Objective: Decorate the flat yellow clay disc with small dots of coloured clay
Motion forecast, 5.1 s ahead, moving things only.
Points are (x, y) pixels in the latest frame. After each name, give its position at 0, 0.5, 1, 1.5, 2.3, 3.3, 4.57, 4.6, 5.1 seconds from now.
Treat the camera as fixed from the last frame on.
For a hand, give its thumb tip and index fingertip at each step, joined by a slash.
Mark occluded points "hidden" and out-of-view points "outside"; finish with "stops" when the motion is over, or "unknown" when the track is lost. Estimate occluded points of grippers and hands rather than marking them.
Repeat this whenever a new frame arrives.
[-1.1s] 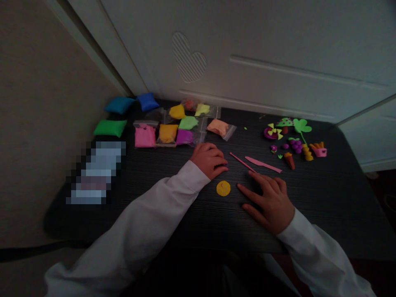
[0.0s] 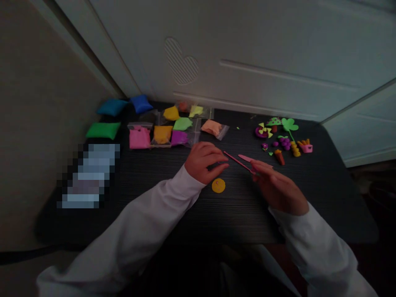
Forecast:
thin pink sculpting stick: (239, 163) (239, 163) (239, 163) (239, 163) (239, 163) (239, 163) (258, 150) (257, 151) (254, 157)
left hand: (226, 165)/(227, 159) (211, 151)/(213, 146) (215, 156)/(217, 152) (218, 158)/(219, 154) (226, 168)/(226, 163) (217, 155)/(216, 153) (227, 168)/(227, 165) (228, 169)/(228, 167) (229, 174)/(232, 171)
right hand: (269, 177)/(253, 165) (246, 166)/(239, 158) (231, 172)/(228, 170) (231, 171)/(229, 170) (233, 168)/(231, 164) (238, 160)/(237, 155) (257, 150)/(249, 155) (257, 150)/(249, 156) (254, 156)/(247, 162)

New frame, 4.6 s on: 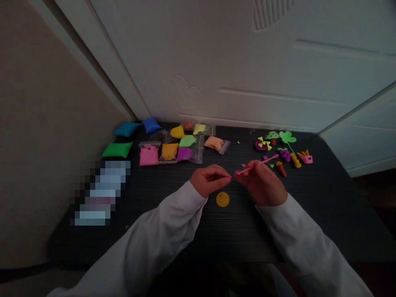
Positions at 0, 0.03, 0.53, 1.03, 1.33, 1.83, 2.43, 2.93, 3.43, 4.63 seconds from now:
left hand: (230, 181)/(230, 179) (231, 183)/(231, 181) (233, 188)/(235, 185) (232, 189)/(235, 184) (233, 187)/(231, 184) (232, 184)/(234, 180) (230, 182)/(232, 177) (231, 183)/(231, 176) (230, 182)/(230, 176) (224, 204)/(226, 199)
right hand: (257, 164)/(250, 168) (257, 164)/(250, 169) (254, 170)/(248, 176) (253, 171)/(247, 176) (253, 170)/(247, 175) (252, 170)/(246, 173) (252, 171)/(245, 171) (253, 172)/(244, 171) (253, 173)/(245, 172) (254, 165)/(246, 166)

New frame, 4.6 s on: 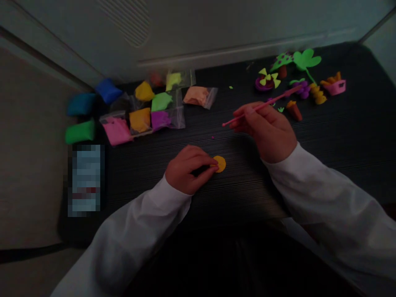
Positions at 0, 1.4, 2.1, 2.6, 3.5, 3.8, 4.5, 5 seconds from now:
thin pink sculpting stick: (263, 105) (265, 105) (252, 119) stops
left hand: (216, 170)/(218, 164) (214, 172)/(216, 166) (213, 173)/(215, 166) (213, 173)/(216, 168) (214, 171)/(214, 165) (211, 170)/(211, 164) (208, 170)/(214, 166) (207, 169)/(210, 164)
right hand: (248, 109)/(237, 114) (248, 111)/(234, 116) (235, 127)/(224, 125) stops

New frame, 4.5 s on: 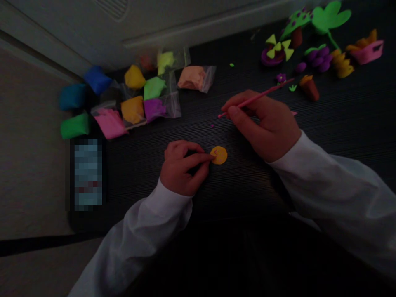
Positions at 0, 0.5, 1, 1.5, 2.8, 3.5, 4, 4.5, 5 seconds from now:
thin pink sculpting stick: (256, 97) (256, 98) (253, 100) (255, 99) (258, 96) (258, 97) (258, 95) (244, 98) (237, 107)
left hand: (208, 162)/(214, 158) (207, 161)/(209, 156) (210, 160)/(212, 156) (212, 159)/(215, 157) (212, 161)/(213, 158) (208, 161)/(211, 157) (207, 160)/(207, 154) (209, 130)/(208, 122) (212, 115)/(214, 115)
right hand: (232, 111)/(224, 111) (233, 111)/(223, 111) (234, 111)/(223, 111) (234, 110)/(223, 110) (234, 109)/(225, 110) (235, 109)/(225, 110) (236, 109)/(228, 111) (235, 110)/(243, 121) (244, 113)/(240, 102)

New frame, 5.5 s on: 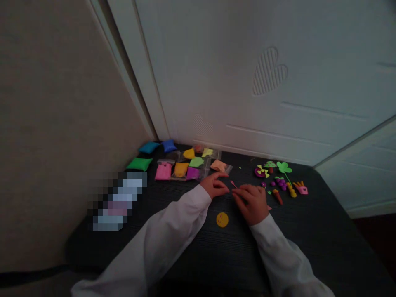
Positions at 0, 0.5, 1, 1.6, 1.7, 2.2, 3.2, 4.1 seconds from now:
left hand: (230, 192)/(228, 178) (226, 193)/(224, 177) (227, 194)/(225, 178) (227, 195)/(227, 183) (227, 195)/(226, 184) (227, 195)/(226, 185) (214, 179)/(212, 170) (222, 196)/(227, 189)
right hand: (236, 195)/(233, 191) (230, 195)/(226, 192) (231, 197)/(228, 193) (230, 197)/(228, 195) (230, 198)/(228, 195) (230, 198)/(228, 194) (248, 188)/(248, 189) (252, 188)/(250, 188)

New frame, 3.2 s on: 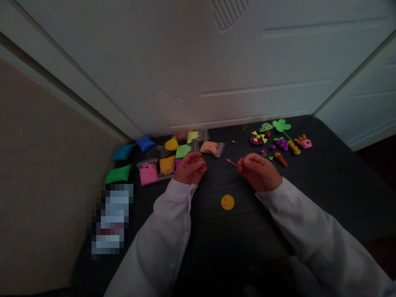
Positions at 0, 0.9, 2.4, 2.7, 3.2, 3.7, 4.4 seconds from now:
left hand: (204, 165)/(200, 155) (220, 178)/(224, 169) (228, 180)/(230, 175) (224, 176)/(228, 173) (224, 175)/(223, 174) (224, 174)/(226, 173) (227, 177)/(228, 176)
right hand: (245, 163)/(246, 163) (250, 162)/(248, 162) (229, 177)/(230, 181) (228, 178)/(225, 178) (233, 174)/(229, 169) (234, 178)/(230, 172) (233, 180)/(230, 172)

